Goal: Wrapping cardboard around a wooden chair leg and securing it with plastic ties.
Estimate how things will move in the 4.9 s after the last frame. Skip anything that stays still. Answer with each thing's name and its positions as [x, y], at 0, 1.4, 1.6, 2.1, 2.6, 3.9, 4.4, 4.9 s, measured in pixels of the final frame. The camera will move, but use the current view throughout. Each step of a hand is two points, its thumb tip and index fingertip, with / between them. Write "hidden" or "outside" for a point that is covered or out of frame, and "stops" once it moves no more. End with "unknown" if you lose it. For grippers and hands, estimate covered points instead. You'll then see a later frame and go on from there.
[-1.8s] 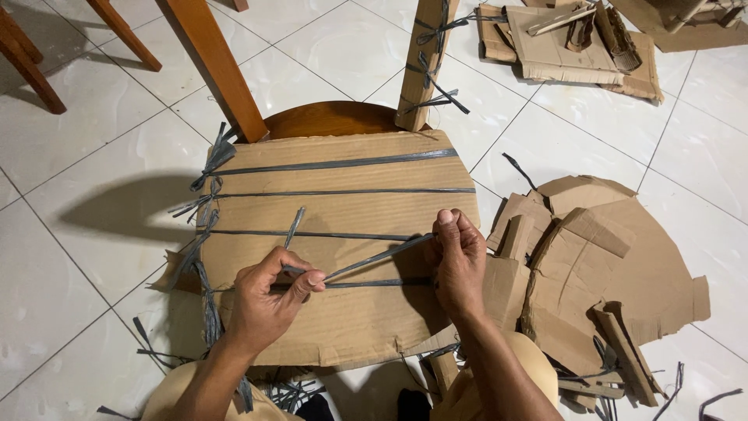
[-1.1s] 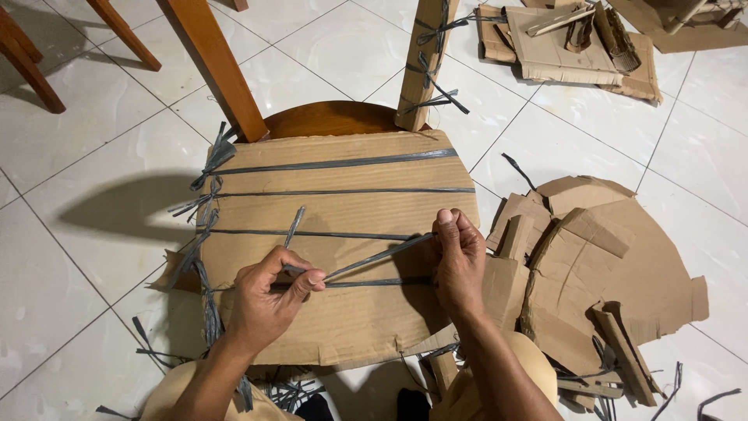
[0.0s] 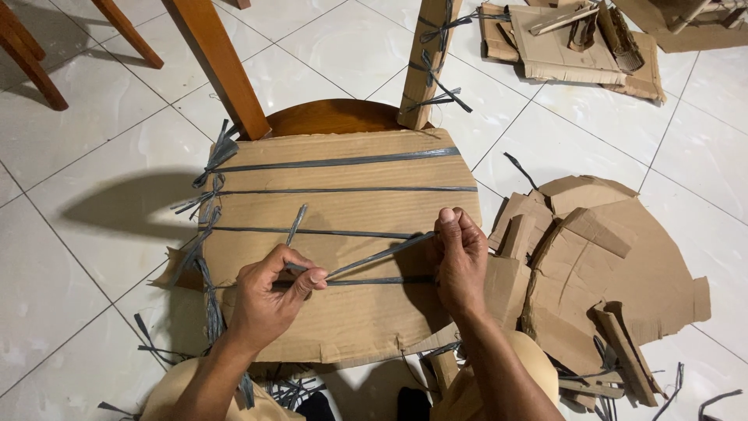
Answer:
gray plastic tie: [375, 257] [375, 257] [375, 257] [375, 257] [375, 257] [375, 257] [375, 257] [361, 271]
right hand: [449, 213]/[441, 239] [448, 215]/[442, 240] [448, 214]/[443, 240] [448, 214]/[442, 240] [448, 214]/[441, 240] [447, 214]/[440, 239] [449, 208]/[445, 241] [406, 246]/[407, 225]

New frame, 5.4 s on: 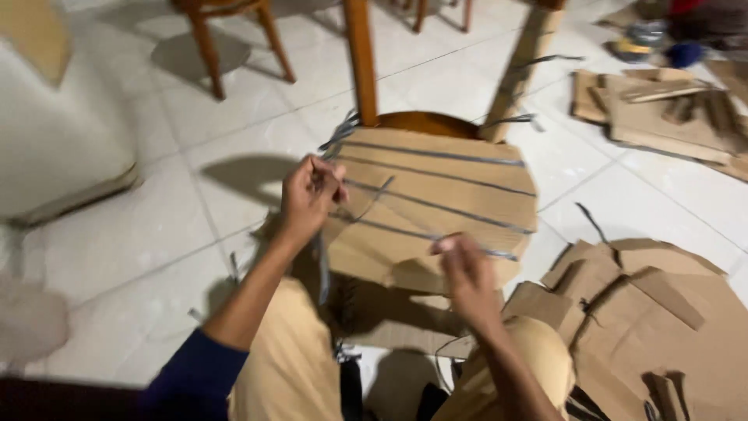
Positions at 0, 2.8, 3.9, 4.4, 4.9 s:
gray plastic tie: [403, 219] [583, 333] [478, 263] stops
curved creased cardboard strip: hidden [260, 241] [436, 274] stops
left hand: [341, 169]/[335, 179] [214, 249]/[212, 220] [417, 244]/[428, 236] stops
right hand: [449, 249]/[436, 255] [572, 360]/[564, 352] [471, 275]/[458, 272] stops

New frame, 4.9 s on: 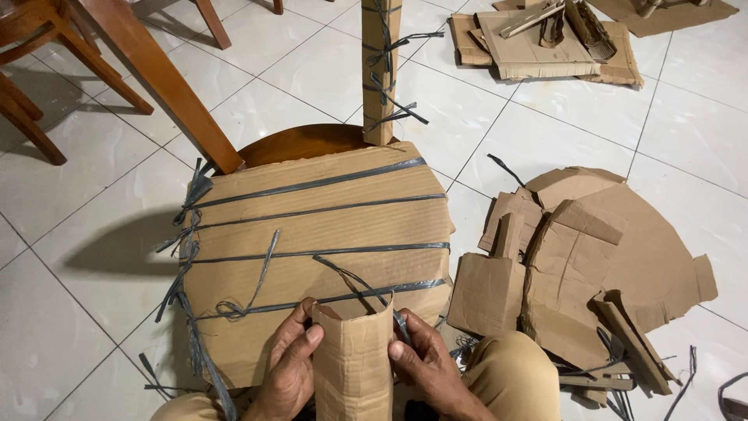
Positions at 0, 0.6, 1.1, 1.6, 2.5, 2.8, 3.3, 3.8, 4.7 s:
gray plastic tie: [399, 320] [398, 319] [452, 283] [449, 281] [449, 281] [449, 281] [449, 282] [449, 282] [446, 315]
curved creased cardboard strip: [353, 366] [353, 367] [392, 347] [389, 347] [388, 348] [388, 348] [387, 348] [388, 349] [381, 382]
left hand: [318, 333]/[330, 314] [319, 330]/[328, 313] [329, 333]/[333, 322] [332, 332]/[335, 322] stops
right hand: [390, 344]/[383, 340] [389, 341]/[382, 338] [446, 296]/[428, 288] [439, 295]/[422, 276] [439, 295]/[421, 277] [440, 295]/[421, 276] [438, 295]/[421, 278] [439, 295]/[420, 278] [432, 330]/[418, 314]

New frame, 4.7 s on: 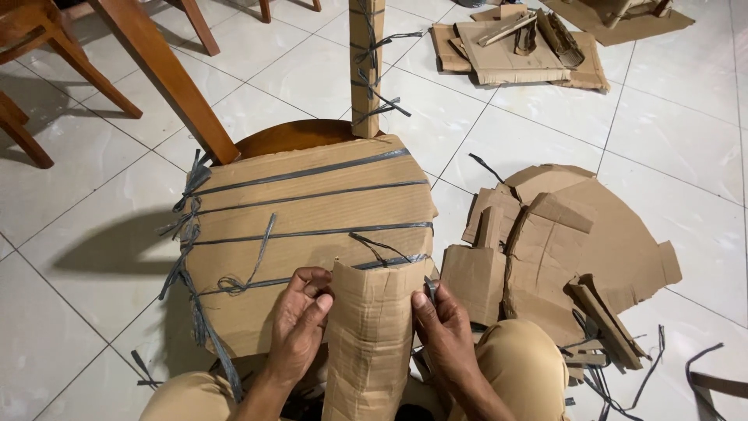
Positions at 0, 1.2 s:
right hand: [417, 298]/[404, 287] [412, 298]/[407, 304]

